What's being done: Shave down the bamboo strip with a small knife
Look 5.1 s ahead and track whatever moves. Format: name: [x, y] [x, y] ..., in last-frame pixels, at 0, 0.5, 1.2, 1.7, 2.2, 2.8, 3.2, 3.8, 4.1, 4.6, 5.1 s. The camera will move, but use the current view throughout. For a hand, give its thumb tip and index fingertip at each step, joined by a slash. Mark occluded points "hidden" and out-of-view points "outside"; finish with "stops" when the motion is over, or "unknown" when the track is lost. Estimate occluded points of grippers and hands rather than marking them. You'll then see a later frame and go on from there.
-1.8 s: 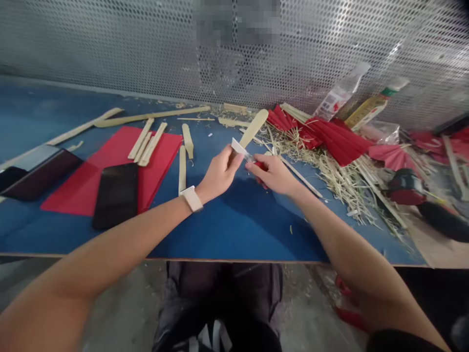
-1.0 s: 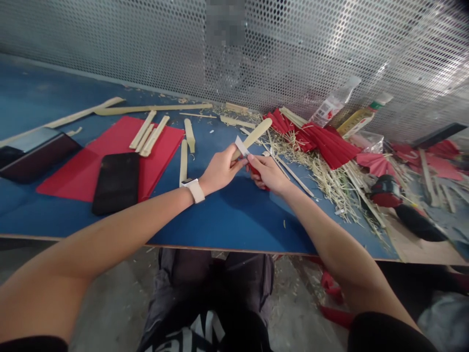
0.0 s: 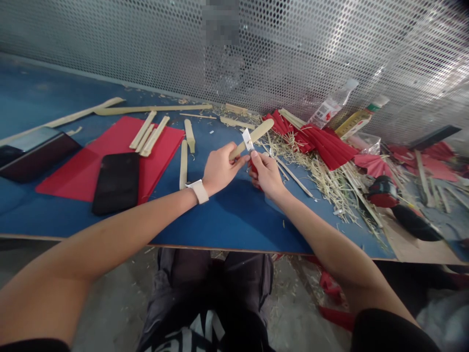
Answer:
flat bamboo strip with rounded tip: [249, 141] [248, 135] [247, 142] [246, 144] [244, 146] [243, 146] [244, 148] [244, 153] [242, 152] [240, 151] [238, 149]
small red-handled knife: [252, 155] [275, 146] [253, 160] [252, 161] [251, 159] [281, 140] [253, 161] [253, 162] [251, 161] [249, 158] [253, 154]
left hand: [249, 156]/[235, 160] [250, 147]/[238, 162] [249, 157]/[248, 157] [250, 162]/[246, 157] [250, 159]/[241, 159] [246, 151]/[242, 156] [249, 160]/[245, 155] [247, 163]/[244, 160] [246, 162]/[243, 159] [244, 160]/[238, 161] [250, 154]/[231, 161]
right hand: [250, 146]/[250, 165] [276, 133]/[267, 153] [247, 155]/[251, 173] [249, 155]/[251, 172] [249, 153]/[250, 169] [283, 130]/[273, 150] [249, 154]/[250, 173] [248, 157]/[256, 176] [246, 153]/[254, 173] [247, 152]/[248, 169] [254, 145]/[252, 166]

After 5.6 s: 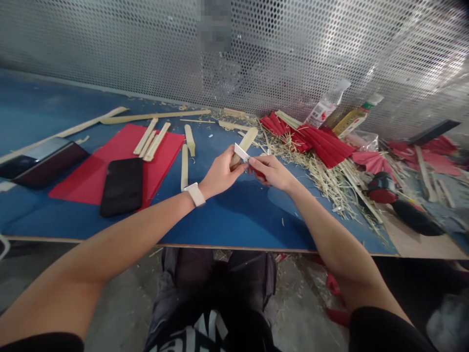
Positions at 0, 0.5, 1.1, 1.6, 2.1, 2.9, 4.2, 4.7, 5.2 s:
small red-handled knife: [251, 162] [250, 161] [259, 150] [270, 151] [250, 161] [254, 162] [256, 162] [254, 160] [255, 156]
left hand: [249, 164]/[242, 158] [248, 161]/[240, 159] [253, 154]/[234, 161] [247, 148]/[242, 156] [248, 155]/[240, 157] [257, 161]/[247, 160] [258, 164]/[247, 162] [251, 161]/[248, 158] [253, 156]/[239, 163]
right hand: [248, 157]/[252, 174] [246, 156]/[249, 171] [258, 141]/[255, 160] [268, 134]/[266, 151] [248, 155]/[250, 171] [246, 157]/[257, 175] [248, 157]/[258, 176] [247, 156]/[255, 172] [248, 150]/[252, 169]

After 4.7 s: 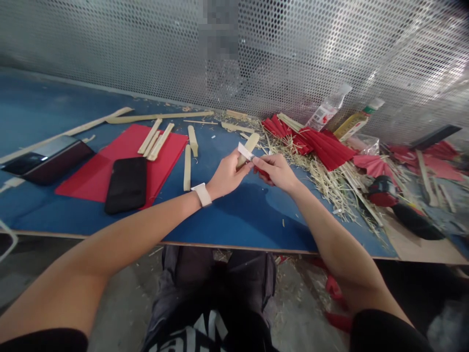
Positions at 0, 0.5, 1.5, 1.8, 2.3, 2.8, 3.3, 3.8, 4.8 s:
left hand: [253, 162]/[250, 159] [255, 157]/[242, 164] [255, 164]/[251, 160] [251, 163]/[248, 159] [251, 162]/[246, 159] [251, 160]/[237, 163] [253, 156]/[236, 163] [253, 156]/[236, 164] [253, 160]/[242, 163]
right hand: [250, 156]/[257, 173] [251, 150]/[254, 169] [250, 157]/[259, 175] [250, 156]/[258, 174] [250, 153]/[256, 172] [251, 151]/[254, 171] [252, 147]/[254, 168] [255, 144]/[252, 167] [254, 151]/[253, 168]

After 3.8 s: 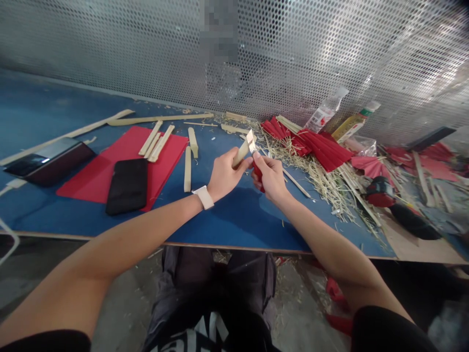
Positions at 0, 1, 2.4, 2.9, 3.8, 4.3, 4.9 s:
left hand: [252, 157]/[235, 165] [253, 161]/[242, 164] [247, 159]/[235, 163] [250, 156]/[234, 165] [248, 161]/[245, 161] [253, 164]/[250, 167] [252, 166]/[252, 168]
right hand: [254, 146]/[252, 168] [254, 152]/[253, 169] [251, 150]/[251, 170] [252, 149]/[250, 169] [251, 154]/[260, 172] [249, 157]/[253, 175] [249, 161]/[255, 178]

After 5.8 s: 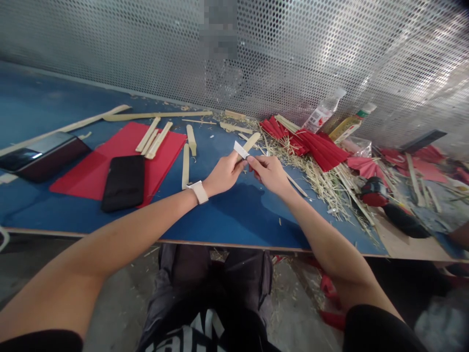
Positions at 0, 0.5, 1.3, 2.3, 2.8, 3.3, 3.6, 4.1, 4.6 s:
left hand: [246, 161]/[242, 164] [248, 157]/[240, 163] [241, 164]/[242, 162] [241, 163]/[241, 163] [249, 173]/[246, 164] [258, 169]/[245, 164] [260, 168]/[242, 165] [263, 169]/[240, 166] [264, 170]/[241, 166]
right hand: [246, 154]/[251, 173] [251, 147]/[251, 168] [242, 162]/[254, 173] [244, 159]/[253, 171] [243, 160]/[253, 172] [239, 156]/[253, 173] stops

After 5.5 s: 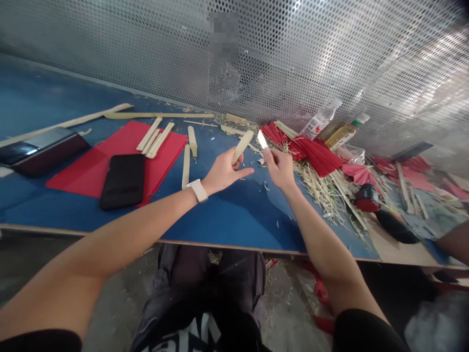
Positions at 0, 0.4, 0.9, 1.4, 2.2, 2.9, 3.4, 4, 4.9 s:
small red-handled knife: [269, 153] [252, 164] [249, 163] [249, 163] [249, 165] [288, 140] [252, 164] [249, 164] [253, 162]
left hand: [255, 171]/[239, 163] [247, 173]/[235, 168] [240, 169]/[234, 168] [239, 170]/[237, 166] [240, 168]/[233, 170] [243, 165]/[235, 168] [244, 165]/[235, 167] [240, 165]/[232, 168] [245, 161]/[241, 164]
right hand: [264, 146]/[268, 165] [244, 162]/[257, 174] [241, 161]/[251, 175] unknown

